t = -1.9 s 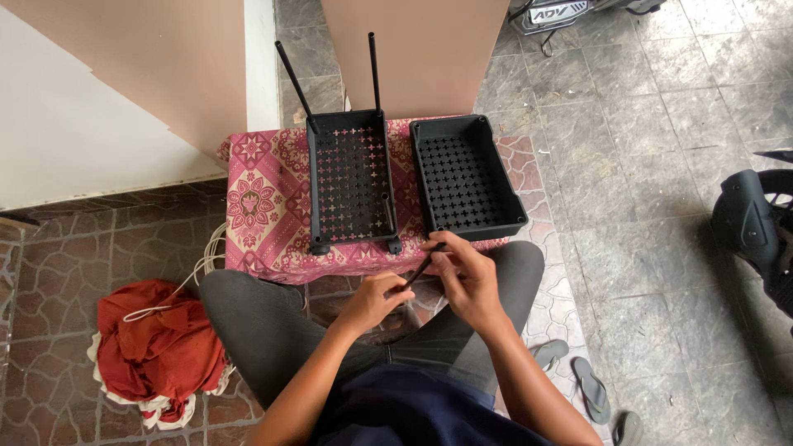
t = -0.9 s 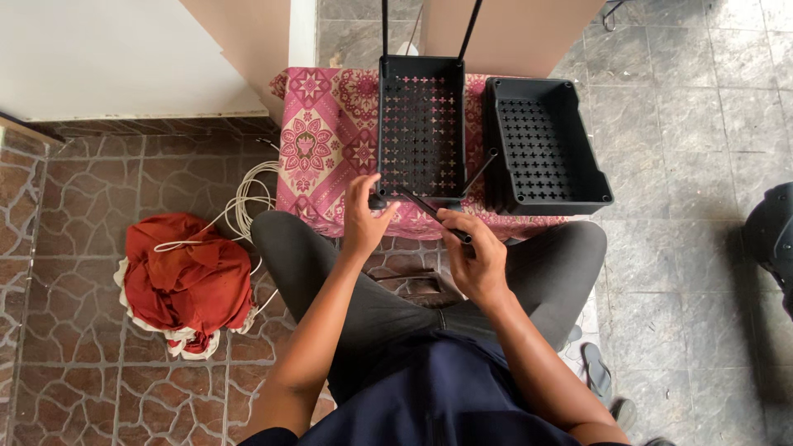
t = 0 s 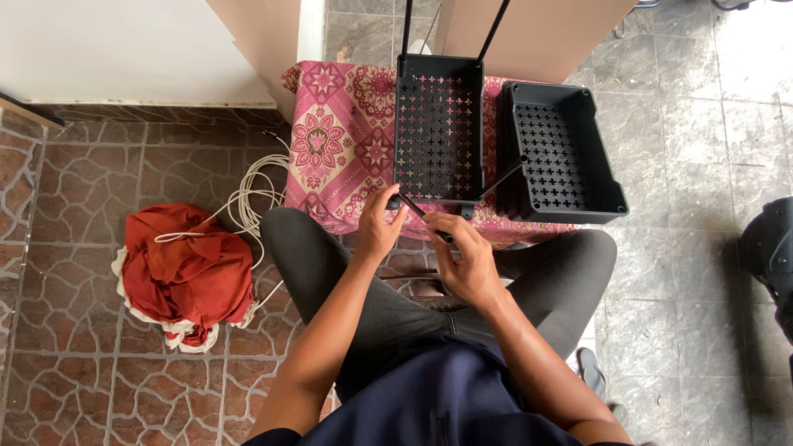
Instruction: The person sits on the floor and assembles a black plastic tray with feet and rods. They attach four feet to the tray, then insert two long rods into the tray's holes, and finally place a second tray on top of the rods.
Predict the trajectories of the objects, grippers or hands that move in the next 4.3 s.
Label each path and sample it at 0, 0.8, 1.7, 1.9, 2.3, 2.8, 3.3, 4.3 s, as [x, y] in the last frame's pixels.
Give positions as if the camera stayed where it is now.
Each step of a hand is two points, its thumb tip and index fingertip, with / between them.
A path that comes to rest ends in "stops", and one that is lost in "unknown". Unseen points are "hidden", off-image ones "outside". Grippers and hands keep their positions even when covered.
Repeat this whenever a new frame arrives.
black rod: [424, 217] [418, 212] [403, 187] stops
left hand: [405, 207]/[396, 185] [402, 204]/[397, 189] [404, 195]/[401, 187] [404, 196]/[402, 188] [405, 194]/[399, 181] stops
right hand: [434, 235]/[431, 220] [422, 225]/[422, 204] [406, 184]/[410, 168] [404, 181]/[410, 166] [404, 180]/[409, 164] [407, 174]/[401, 162] [406, 174]/[405, 163] [403, 180]/[404, 167]

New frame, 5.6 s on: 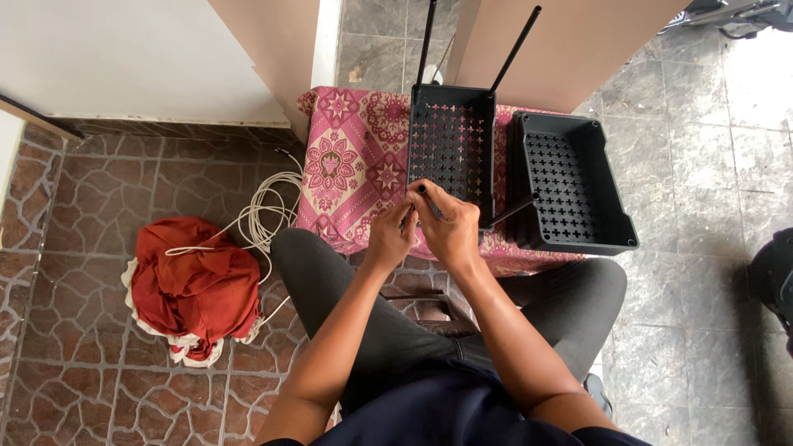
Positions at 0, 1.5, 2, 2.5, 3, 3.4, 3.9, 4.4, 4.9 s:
left hand: [416, 213]/[415, 197] [425, 204]/[418, 187] [428, 196]/[420, 187] [432, 198]/[415, 184] [425, 191]/[421, 187] [425, 202]/[419, 198] [429, 200]/[419, 197] [422, 211]/[415, 194] [423, 200]/[421, 193]
right hand: [413, 195]/[415, 185] [391, 176]/[409, 208] [410, 160]/[409, 198] [397, 170]/[411, 202] [411, 162]/[412, 199] [387, 183]/[407, 199] [398, 164]/[402, 196] [393, 176]/[412, 205] [386, 185]/[409, 202]

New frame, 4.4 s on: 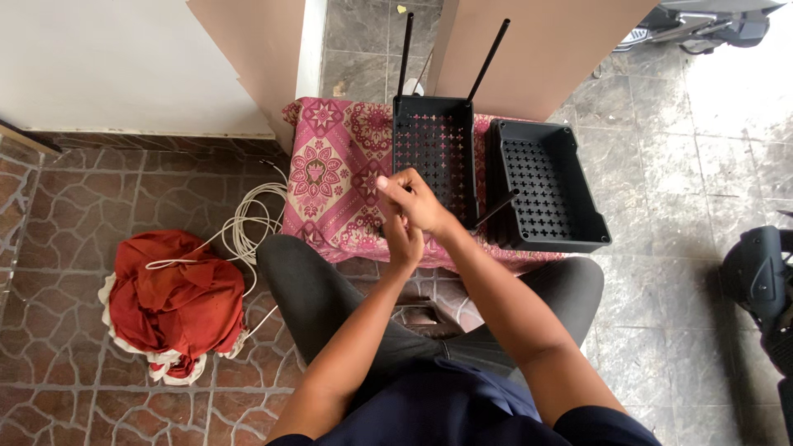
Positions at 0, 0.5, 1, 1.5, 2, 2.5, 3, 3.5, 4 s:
left hand: [409, 212]/[402, 196] [410, 202]/[408, 196] [401, 217]/[394, 205] [400, 223]/[397, 220] [418, 253]/[394, 233] [508, 254]/[500, 228] [511, 220]/[486, 195] [513, 227]/[505, 197] [520, 225]/[500, 191]
right hand: [380, 178]/[400, 206] [374, 187]/[397, 203] [390, 207]/[395, 195] [400, 214]/[403, 198] [434, 271]/[445, 237] [576, 238]/[606, 221] [586, 224]/[595, 210] [586, 229]/[588, 212] [594, 232]/[593, 210]

